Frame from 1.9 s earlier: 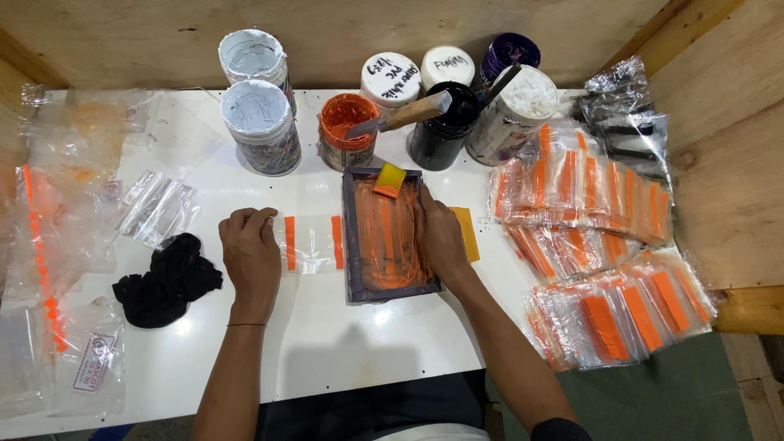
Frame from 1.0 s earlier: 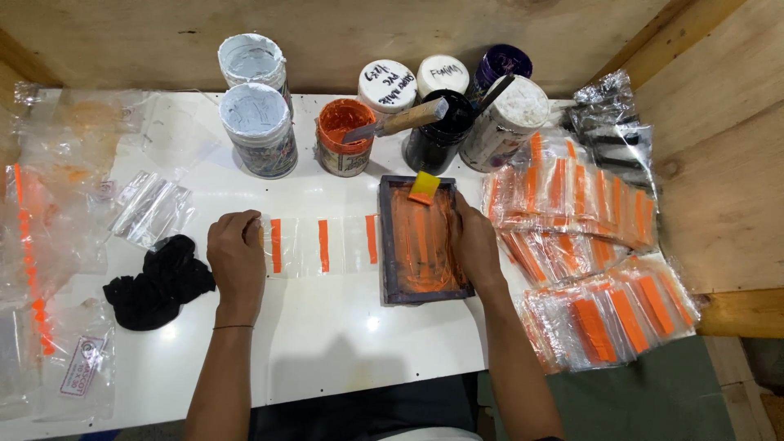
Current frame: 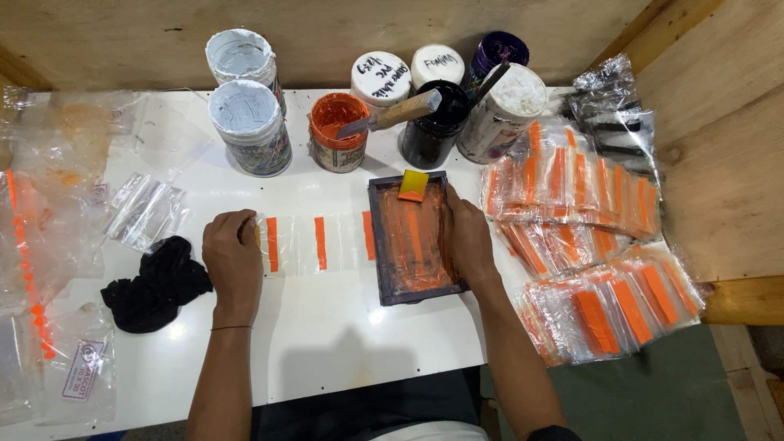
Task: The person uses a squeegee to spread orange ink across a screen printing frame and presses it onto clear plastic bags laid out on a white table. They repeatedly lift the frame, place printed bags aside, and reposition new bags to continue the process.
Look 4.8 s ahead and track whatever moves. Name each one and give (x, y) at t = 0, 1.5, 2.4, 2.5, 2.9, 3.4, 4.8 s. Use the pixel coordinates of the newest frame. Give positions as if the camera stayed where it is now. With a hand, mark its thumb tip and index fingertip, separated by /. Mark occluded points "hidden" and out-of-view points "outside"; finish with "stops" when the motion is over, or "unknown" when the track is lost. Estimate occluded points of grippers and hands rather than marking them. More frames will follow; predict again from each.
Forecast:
small yellow squeegee: (413, 185) (411, 185) (406, 194) (405, 198) (407, 218) (414, 253) (411, 191)
left hand: (248, 222)/(250, 215) (400, 295)/(401, 289) (400, 304)/(407, 300) (403, 304)/(407, 301) (403, 303)/(403, 304) (402, 304)/(407, 303) (411, 300)/(411, 297)
right hand: (445, 206)/(446, 187) (432, 201)/(436, 187) (409, 200)/(403, 193) (412, 202)/(405, 198) (421, 221)/(407, 217) (425, 261)/(415, 250) (442, 188)/(443, 174)

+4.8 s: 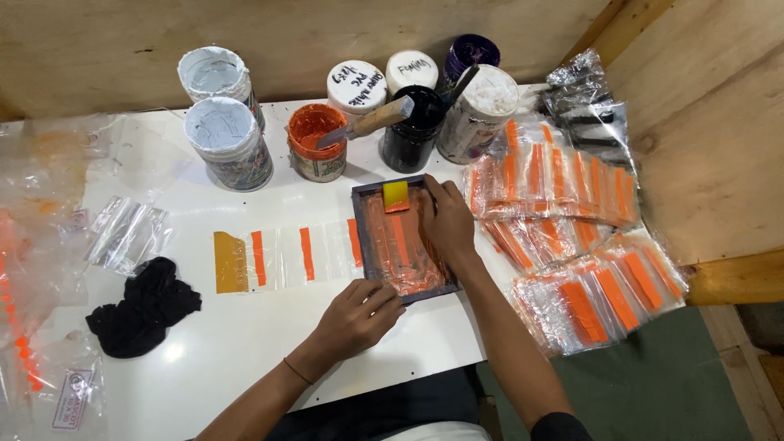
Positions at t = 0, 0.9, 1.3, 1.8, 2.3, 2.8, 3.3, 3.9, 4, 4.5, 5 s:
dark screen printing frame: (403, 240) (404, 243) (407, 243) (408, 242) (408, 242) (409, 240) (411, 240) (370, 332) (368, 341) stops
small yellow squeegee: (396, 196) (398, 198) (399, 196) (402, 194) (402, 193) (403, 192) (405, 192) (322, 320) (318, 336) (318, 343) (318, 343)
left hand: (402, 304)/(401, 302) (237, 241)/(238, 234) (235, 239)/(237, 233) (234, 240)/(238, 233) (234, 239)/(238, 232) (235, 239)/(239, 232) (233, 239)/(237, 232) (233, 238)/(236, 232) (234, 238)/(237, 231) (232, 239)/(236, 234) (235, 244)/(237, 243)
right hand: (425, 192)/(426, 177) (425, 198)/(428, 181) (429, 198)/(429, 181) (429, 196)/(431, 179) (430, 196)/(431, 179) (431, 197)/(432, 179) (432, 197)/(431, 179) (338, 283)/(310, 273) (329, 299)/(303, 295) (380, 231)/(373, 224) (404, 223)/(402, 219)

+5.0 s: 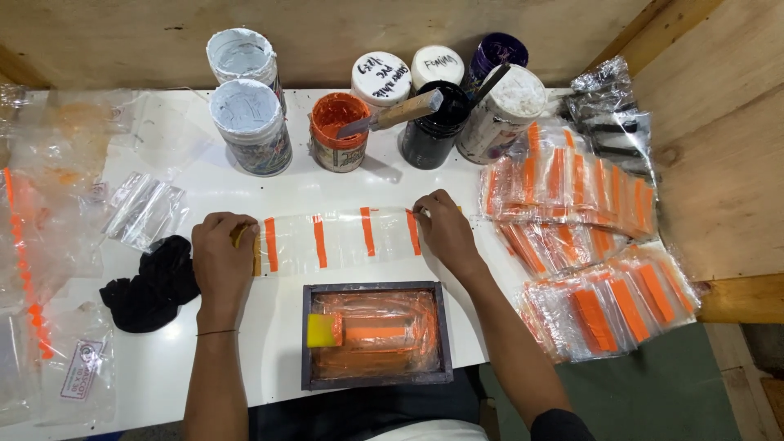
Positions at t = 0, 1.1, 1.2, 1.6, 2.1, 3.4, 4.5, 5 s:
orange-striped plastic bag strip: (344, 236) (354, 210) (361, 203) (481, 239) (641, 300) (626, 296) (611, 301) (611, 301)
black cloth: (152, 287) (152, 287) (152, 287) (152, 287) (152, 287) hidden (267, 214) (313, 210)
left hand: (251, 226)/(253, 224) (256, 216)/(264, 205) (266, 219)/(273, 205) (387, 252)/(397, 236) (563, 316)/(573, 297) (595, 332)/(590, 305) (265, 241)/(252, 216) (310, 235)/(310, 216)
right hand: (419, 217)/(416, 213) (444, 200)/(438, 188) (450, 198)/(447, 185) (587, 226)/(588, 217) (775, 261)/(761, 256) (695, 268)/(681, 263) (307, 236)/(281, 198) (334, 224)/(326, 217)

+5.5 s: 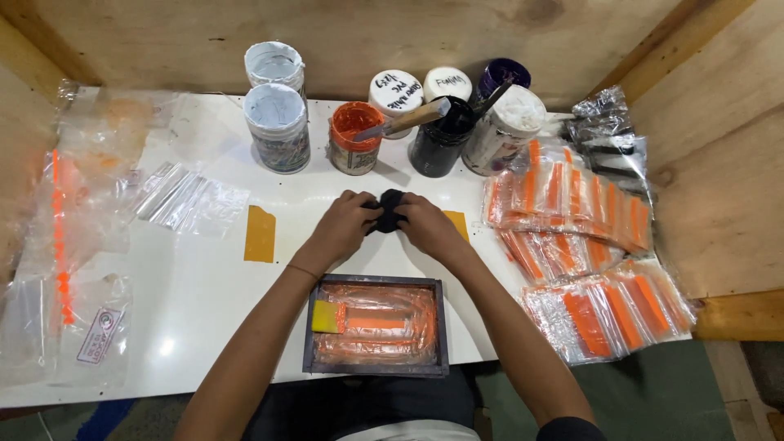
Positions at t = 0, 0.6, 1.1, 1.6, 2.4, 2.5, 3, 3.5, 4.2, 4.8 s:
black cloth: (388, 211) (364, 209) (412, 224) (371, 207) (301, 233) (286, 241) (194, 304) (169, 290) stops
clear plastic bag strip: hidden hidden hidden hidden hidden hidden hidden (196, 208) (315, 219) (344, 227)
stack of clear plastic bags: (175, 198) (175, 198) (175, 198) (175, 198) (175, 198) (175, 198) (175, 198) (175, 198) (216, 197) (174, 204)
left hand: (371, 221)/(380, 215) (345, 215)/(355, 211) (395, 221)/(399, 211) (355, 205)/(359, 196) (285, 234)/(293, 225) (266, 249)/(277, 239) (161, 263)/(182, 266) (183, 232)/(203, 225) (264, 224)/(275, 217) (199, 226)/(205, 218)
right hand: (400, 224)/(395, 211) (375, 221)/(370, 207) (419, 238)/(416, 224) (382, 216)/(380, 200) (312, 232)/(304, 228) (297, 237)/(289, 238) (196, 309)/(192, 307) (260, 225)/(243, 221) (368, 230)/(354, 226) (421, 236)/(410, 236)

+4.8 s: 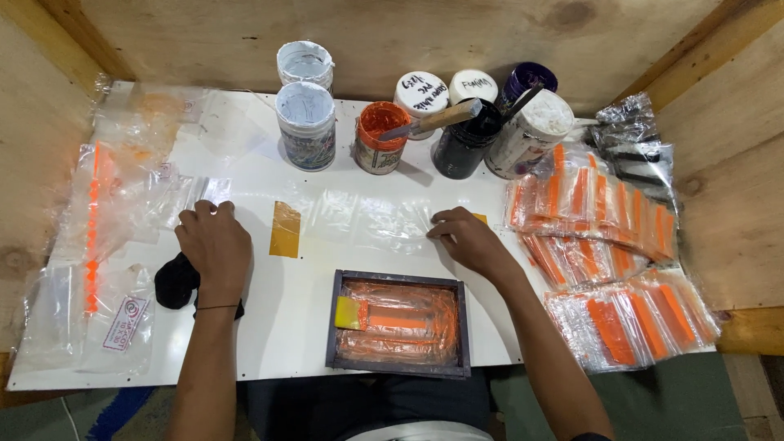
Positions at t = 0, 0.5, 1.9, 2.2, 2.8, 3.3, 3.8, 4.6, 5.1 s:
clear plastic bag strip: (365, 225) (376, 231) (382, 238) stops
left hand: (223, 221)/(229, 213) (296, 221)/(303, 214) (309, 232)/(311, 217) (308, 230)/(308, 217) (309, 238)/(311, 220) (312, 249)/(315, 218) (310, 252)/(313, 221) (310, 251)/(313, 220) (299, 223)/(297, 207)
right hand: (442, 237)/(430, 237) (453, 238)/(451, 220) (463, 243)/(461, 219) (463, 243)/(464, 219) (461, 241)/(464, 216) (460, 250)/(465, 218) (461, 252)/(466, 219) (464, 243)/(468, 214) (393, 286)/(386, 268)

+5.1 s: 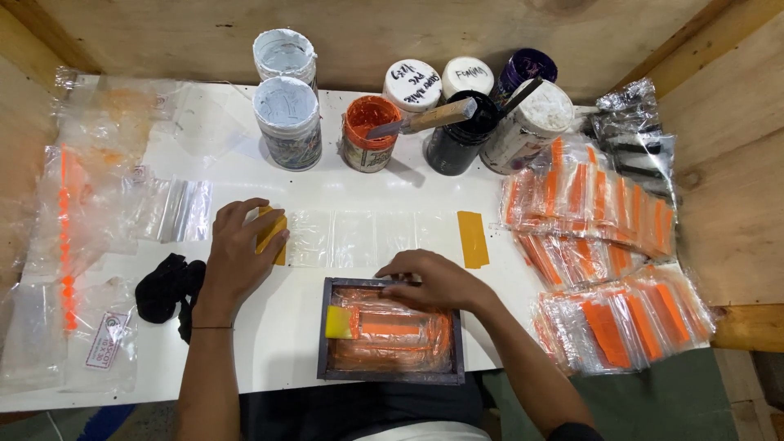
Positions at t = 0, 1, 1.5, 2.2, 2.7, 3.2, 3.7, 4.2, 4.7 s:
dark screen printing frame: (391, 330) (318, 243) stops
small yellow squeegee: (341, 322) (315, 193) (313, 194) (313, 194) (308, 192) (310, 200) (307, 198) (310, 222) (311, 264)
left hand: (283, 230)/(281, 214) (266, 213)/(264, 206) stops
right hand: (384, 296)/(376, 276) (346, 225)/(359, 215) (346, 225)/(356, 216) (349, 218)/(360, 208) (318, 194)/(309, 177) (314, 207)/(309, 199) (308, 203)/(305, 196) (321, 230)/(310, 227) (320, 275)/(313, 268)

